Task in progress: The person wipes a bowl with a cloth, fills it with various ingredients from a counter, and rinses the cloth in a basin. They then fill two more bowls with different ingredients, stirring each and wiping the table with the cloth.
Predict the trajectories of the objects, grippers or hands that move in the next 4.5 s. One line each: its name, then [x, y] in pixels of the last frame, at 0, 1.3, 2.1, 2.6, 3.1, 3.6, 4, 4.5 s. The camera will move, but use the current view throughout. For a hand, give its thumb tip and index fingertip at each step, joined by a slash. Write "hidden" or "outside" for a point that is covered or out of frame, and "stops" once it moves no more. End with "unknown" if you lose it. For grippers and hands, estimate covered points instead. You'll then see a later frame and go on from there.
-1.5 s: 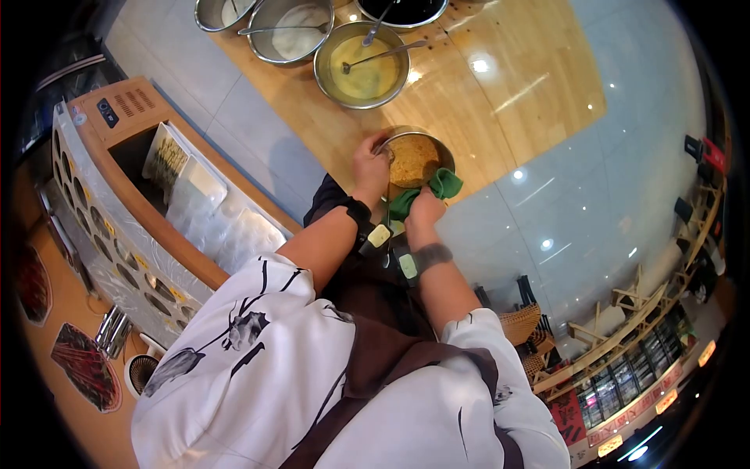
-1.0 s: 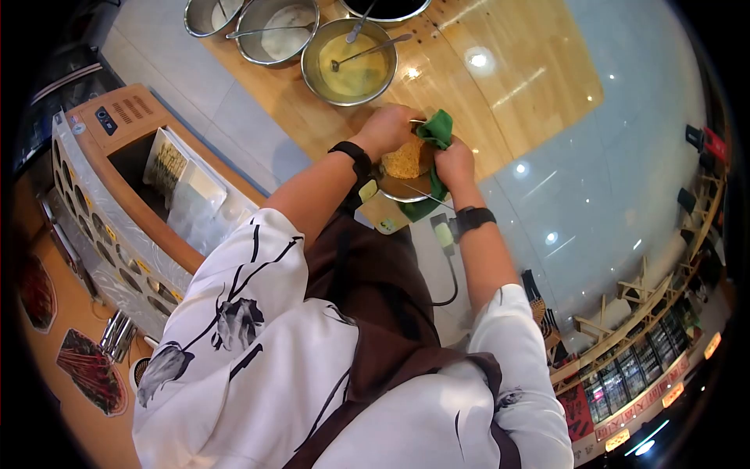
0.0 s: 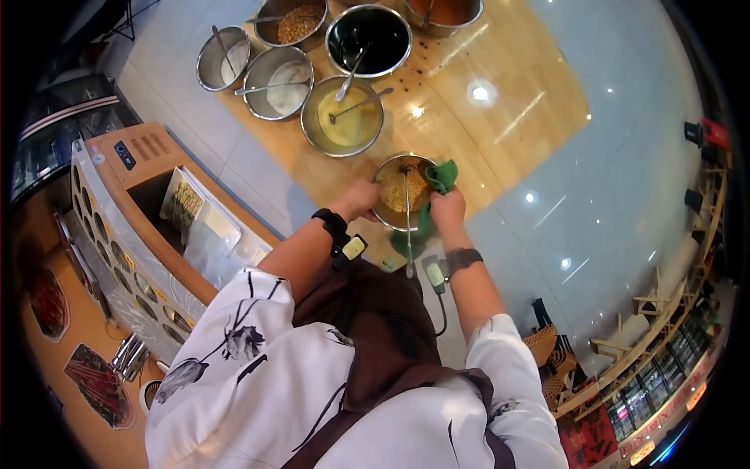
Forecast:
steel pot of crushed peanuts: [408, 192] [441, 69] stops
green cloth: [438, 182] [436, 254] hidden hidden [379, 304] [375, 314] [389, 319] [374, 316]
steel pot of dark sauce with herbs: hidden hidden [271, 416] [273, 405] [277, 395] [277, 393] [278, 394] [264, 417]
metal dark-sauce ladle: hidden hidden [261, 405] [263, 390] [267, 379] [269, 378] [261, 388] [249, 401]
left hand: [387, 182]/[380, 191] [295, 260]/[302, 252] [282, 411]/[282, 410] [288, 410]/[293, 408] [290, 400]/[296, 399] [290, 401]/[294, 400] [293, 400]/[291, 398] [276, 424]/[276, 424]
right hand: [437, 189]/[441, 182] [455, 253]/[461, 248] [390, 273]/[400, 265] [374, 293]/[385, 285] [381, 312]/[393, 311] [374, 322]/[385, 316] [385, 318]/[395, 316] [378, 314]/[390, 310]

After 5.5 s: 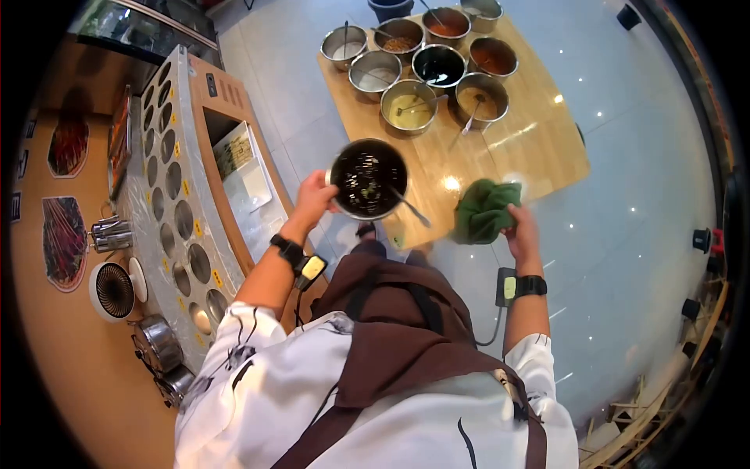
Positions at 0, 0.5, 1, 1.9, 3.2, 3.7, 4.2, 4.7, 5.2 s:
green cloth: [484, 211] [482, 213] [472, 235] hidden [466, 320] [487, 182] [454, 164] [455, 161] [433, 206]
steel pot of dark sauce with herbs: [368, 179] [400, 188] [289, 113] [249, 158] [413, 146] [431, 171] [427, 158] stops
metal dark-sauce ladle: [407, 204] [412, 227] [294, 178] [267, 184] [419, 208] [431, 206] [425, 192] [422, 186] [411, 181]
left hand: [337, 185]/[335, 179] [378, 179]/[377, 175] [256, 92]/[258, 87] [219, 164]/[214, 157] [383, 125]/[387, 119] [413, 153]/[416, 150] [431, 144]/[428, 140] stops
right hand: [512, 202]/[507, 201] [512, 233]/[507, 234] [502, 251]/[496, 252] [443, 331]/[446, 337] [487, 309]/[485, 310] [497, 170]/[492, 171] [447, 147]/[445, 140] [449, 159]/[458, 163] [440, 191]/[441, 191]

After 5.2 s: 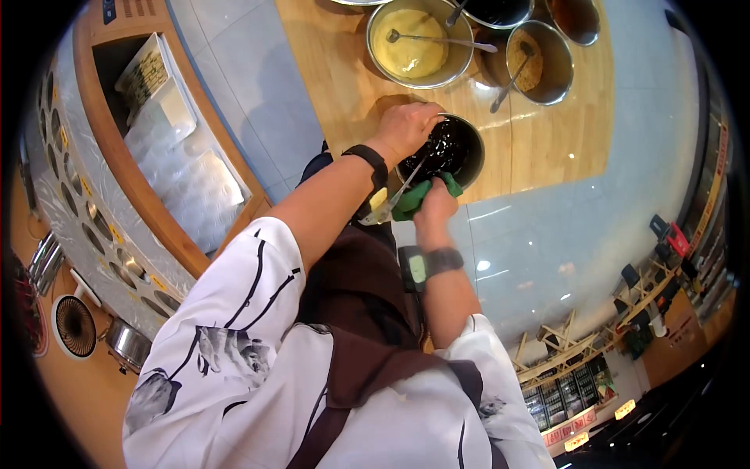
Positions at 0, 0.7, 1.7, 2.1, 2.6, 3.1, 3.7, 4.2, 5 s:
green cloth: [424, 193] [463, 175] [442, 178] [432, 185] [437, 183] [429, 182] [434, 186] [425, 194] [479, 205]
steel pot of dark sauce with herbs: [441, 155] [443, 155] [438, 147] [437, 148] [435, 147] [428, 148] [431, 158] [427, 157] [415, 131]
metal dark-sauce ladle: [407, 184] [406, 185] [414, 194] [411, 213] [416, 209] hidden hidden [395, 226] [478, 159]
left hand: [439, 116]/[439, 110] [444, 114]/[444, 110] [433, 108]/[438, 99] [424, 118]/[424, 103] [434, 108]/[437, 99] [404, 121]/[397, 105] [430, 118]/[435, 111] [406, 125]/[406, 115] [389, 106]/[388, 95]
right hand: [439, 174]/[438, 171] [464, 160]/[465, 161] [448, 163]/[442, 162] [451, 161]/[449, 162] [452, 158]/[449, 160] [442, 164]/[441, 164] [442, 171]/[439, 171] [420, 175]/[417, 176] [511, 185]/[508, 165]

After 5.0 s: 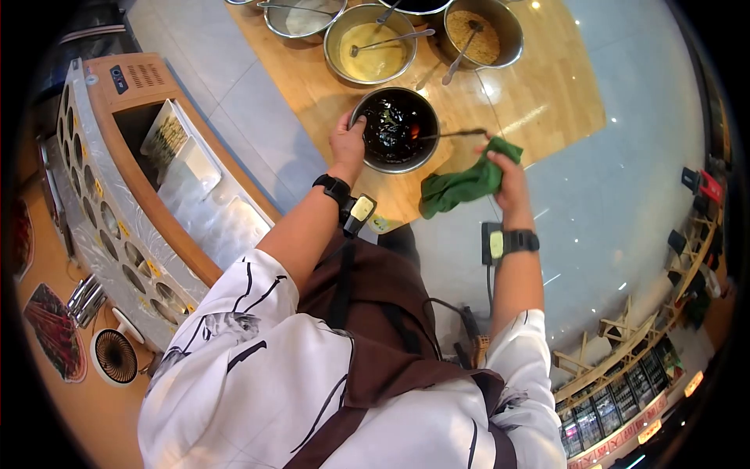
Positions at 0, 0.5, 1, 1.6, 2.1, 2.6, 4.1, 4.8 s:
green cloth: [469, 181] [474, 170] [475, 160] [455, 120] [432, 164] [437, 142] [407, 182] [454, 159]
steel pot of dark sauce with herbs: [394, 130] [394, 130] [400, 130] [399, 129] [398, 128] [399, 153] [394, 141] [394, 145]
metal dark-sauce ladle: [451, 135] [446, 111] [446, 111] [438, 98] [433, 97] [383, 108] [342, 138] [343, 165]
left hand: [363, 113]/[362, 106] [362, 112]/[363, 106] [383, 104]/[380, 91] [381, 95]/[384, 89] [372, 101]/[374, 95] [390, 122]/[401, 114] [366, 124]/[366, 109] [362, 177]/[361, 139]
right hand: [492, 151]/[486, 134] [444, 194]/[463, 194] [464, 175]/[470, 168] [437, 110]/[452, 105] [416, 149]/[413, 151] [420, 135]/[427, 133] [403, 163]/[402, 161] [389, 179]/[386, 183]

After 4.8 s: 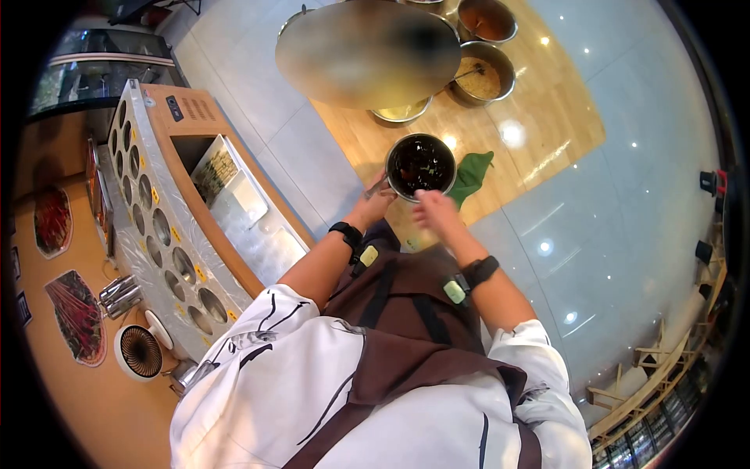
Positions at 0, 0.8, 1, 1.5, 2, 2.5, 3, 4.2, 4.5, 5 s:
metal dark-sauce ladle: [381, 184] [427, 194] [439, 189] [427, 183] [426, 200] [423, 182] [415, 198] [414, 205] [424, 206] [406, 192]
left hand: [396, 194]/[395, 164] [393, 189]/[381, 161] [396, 184]/[386, 156] [395, 182]/[392, 153] [384, 174]/[391, 154] [385, 181]/[383, 155] [379, 162]/[383, 144] [375, 176]/[379, 154] [372, 166]/[377, 152] [380, 177]/[380, 159]
right hand: [417, 190]/[415, 197] [423, 202]/[419, 199] [435, 203]/[437, 193] [435, 201]/[435, 190] [447, 223]/[440, 206] [434, 200]/[431, 187] [439, 215]/[428, 200] [439, 227]/[428, 208] [447, 227]/[437, 208] [429, 220]/[422, 202]

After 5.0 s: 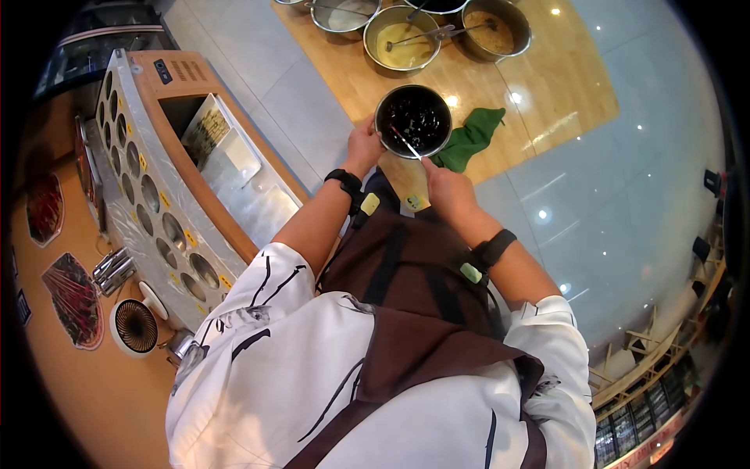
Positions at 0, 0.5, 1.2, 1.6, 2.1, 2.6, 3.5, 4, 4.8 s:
metal dark-sauce ladle: [409, 145] [426, 159] [413, 146] [413, 136] [425, 149] [432, 158] [411, 156] [423, 155] [419, 164]
left hand: [380, 130]/[381, 111] [378, 123]/[381, 105] [384, 126]/[381, 105] [383, 129]/[383, 111] [381, 124]/[383, 107] [378, 122]/[381, 107] [383, 139]/[384, 126] stops
right hand: [434, 177]/[427, 157] [450, 183]/[444, 171] [431, 162]/[426, 155] [431, 153]/[425, 145] [443, 167]/[437, 155] [453, 174]/[446, 163] [428, 173]/[423, 164] [444, 175]/[436, 163] [439, 177]/[432, 169]

